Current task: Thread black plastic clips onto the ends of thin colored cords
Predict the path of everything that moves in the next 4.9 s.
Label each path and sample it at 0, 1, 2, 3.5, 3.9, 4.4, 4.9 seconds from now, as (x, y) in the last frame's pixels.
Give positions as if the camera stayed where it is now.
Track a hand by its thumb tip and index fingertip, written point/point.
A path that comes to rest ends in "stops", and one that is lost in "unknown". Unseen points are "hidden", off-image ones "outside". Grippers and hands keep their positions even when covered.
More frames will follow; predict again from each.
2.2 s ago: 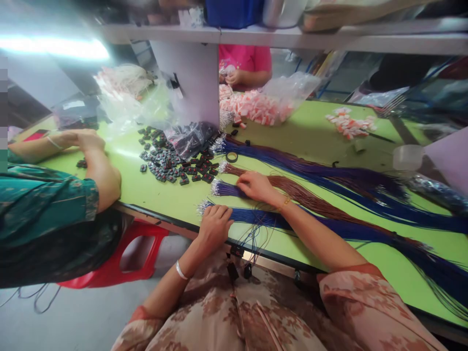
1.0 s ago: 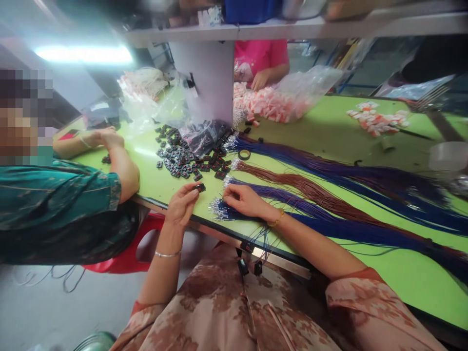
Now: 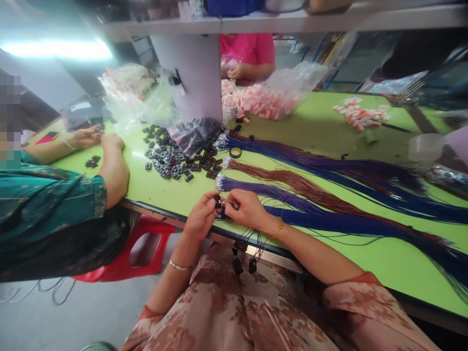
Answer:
black plastic clip: (218, 201) (224, 203) (223, 199) (234, 199) stops
thin purple cord: hidden hidden (227, 195) (237, 196) hidden hidden hidden
thin brown cord: hidden hidden hidden hidden (246, 164) (228, 171) (236, 197)
left hand: (217, 201)/(218, 193) (226, 203)/(223, 198) (224, 199)/(222, 194) (235, 197)/(230, 193) (233, 198)/(230, 193) stops
right hand: (227, 205)/(232, 208) (232, 194)/(232, 198) (228, 193)/(230, 195) (240, 190)/(239, 194) (250, 161)/(249, 162) (231, 173)/(231, 175) (238, 198)/(239, 200)

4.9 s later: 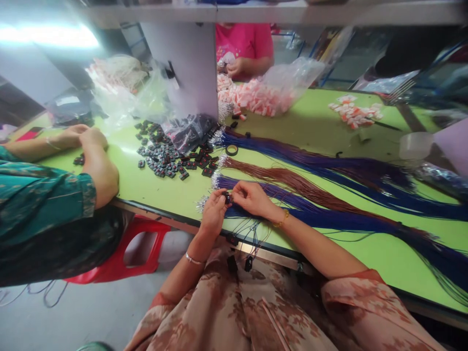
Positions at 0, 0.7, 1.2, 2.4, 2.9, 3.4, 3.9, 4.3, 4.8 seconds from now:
black plastic clip: (227, 198) (229, 199) (236, 206) (257, 255) stops
black plastic clip: hidden hidden hidden (188, 182) (188, 194) (203, 200) (208, 201) (213, 203) (217, 200)
thin blue cord: hidden hidden hidden hidden (209, 190) (210, 201) (214, 201) (217, 203) hidden
left hand: (226, 196)/(224, 191) (230, 199)/(226, 193) (242, 211)/(241, 204) (192, 185)/(187, 175) (189, 196)/(185, 188) (202, 202)/(202, 192) (207, 203)/(206, 193) (215, 205)/(211, 198) (217, 202)/(215, 196)
right hand: (234, 197)/(235, 199) (234, 197)/(236, 200) (237, 195)/(239, 199) (226, 200)/(226, 203) (214, 191)/(214, 194) (215, 203)/(217, 204) (219, 204)/(221, 206) (220, 206)/(221, 210) (234, 179)/(234, 180)

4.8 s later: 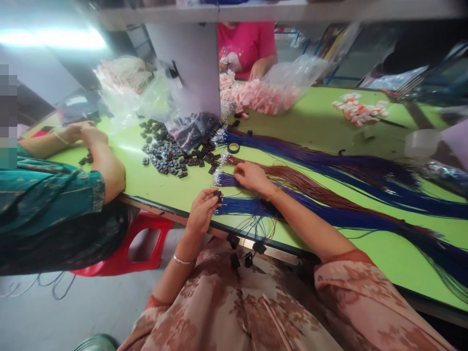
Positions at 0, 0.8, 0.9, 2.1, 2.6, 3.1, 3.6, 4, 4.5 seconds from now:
black plastic clip: (219, 196) (218, 195) (218, 195) (223, 192) (226, 193) stops
thin purple cord: (234, 175) (227, 169) (230, 166) (228, 193) (230, 193) (233, 183) hidden hidden hidden
thin brown cord: hidden hidden hidden hidden hidden hidden (248, 162) (224, 164) (232, 188)
left hand: (219, 198)/(217, 191) (218, 196)/(216, 190) (218, 196)/(217, 190) (222, 194)/(221, 186) (227, 194)/(224, 187) (231, 190)/(227, 184) (230, 189)/(226, 184) stops
right hand: (236, 176)/(236, 177) (229, 171)/(228, 173) (233, 170)/(231, 172) (230, 192)/(234, 198) (232, 195)/(233, 200) (236, 180)/(236, 185) (249, 160)/(248, 162) (228, 163)/(228, 167) (235, 190)/(237, 191)

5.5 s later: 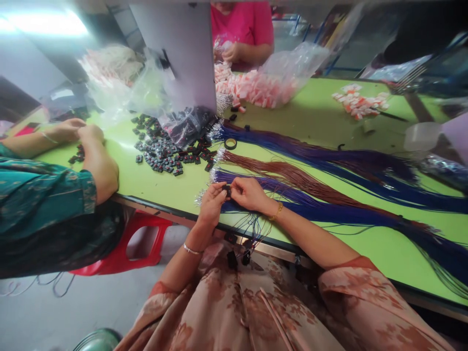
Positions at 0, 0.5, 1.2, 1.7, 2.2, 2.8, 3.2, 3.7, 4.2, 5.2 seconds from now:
black plastic clip: hidden hidden (195, 177) (198, 186) (209, 192) (213, 195) (215, 195) (218, 193) stops
thin purple cord: hidden hidden hidden hidden hidden hidden hidden (230, 170) (217, 175) (223, 192)
left hand: (228, 192)/(225, 185) (269, 247)/(280, 241) (200, 179)/(197, 175) (198, 182)/(200, 179) (210, 190)/(212, 185) (215, 192)/(215, 187) (218, 194)/(217, 189) stops
right hand: (234, 191)/(235, 194) (225, 198)/(225, 198) (225, 194)/(225, 197) (216, 194)/(217, 197) (220, 194)/(225, 199) (220, 198)/(223, 203) (219, 199)/(224, 204) (231, 170)/(232, 172) (220, 175)/(220, 178) (225, 195)/(228, 198)

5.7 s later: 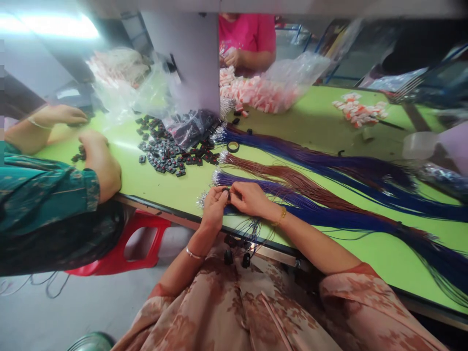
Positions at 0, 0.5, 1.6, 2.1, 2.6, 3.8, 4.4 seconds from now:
thin brown cord: hidden (244, 165) (226, 173) (231, 189) (231, 190) hidden hidden
left hand: (229, 190)/(224, 189) (228, 188)/(225, 187) (226, 190)/(223, 187) (225, 189)/(223, 187) (229, 192)/(225, 189) (182, 176)/(185, 173) (179, 185)/(176, 178)
right hand: (231, 192)/(233, 195) (244, 165)/(245, 167) (229, 176)/(230, 179) (234, 192)/(238, 194) (233, 192)/(233, 194) (229, 198)/(228, 201) (230, 188)/(230, 190)

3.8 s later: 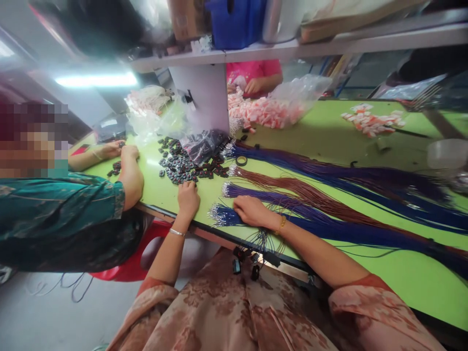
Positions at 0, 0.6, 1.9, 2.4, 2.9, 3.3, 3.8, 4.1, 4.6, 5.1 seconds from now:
black plastic clip: hidden (190, 191) (225, 204) (223, 205) (223, 204) (224, 203) (228, 203) stops
thin blue cord: hidden (236, 195) (229, 205) (230, 200) hidden hidden hidden hidden hidden hidden
thin purple cord: hidden hidden hidden hidden (245, 185) (228, 187) (232, 201) (232, 203) (232, 203) hidden
left hand: (196, 187)/(199, 185) (193, 195)/(191, 189) (228, 209)/(226, 195) (227, 211)/(225, 199) (223, 207)/(222, 198) (225, 204)/(223, 197) (226, 203)/(225, 196) (227, 203)/(226, 196) stops
right hand: (238, 208)/(237, 212) (239, 198)/(239, 200) (231, 208)/(235, 211) (234, 201)/(235, 205) (246, 186)/(245, 188) (229, 190)/(230, 193) (235, 206)/(236, 207) (234, 206)/(235, 208) (233, 208)/(234, 211) (248, 181)/(248, 183)

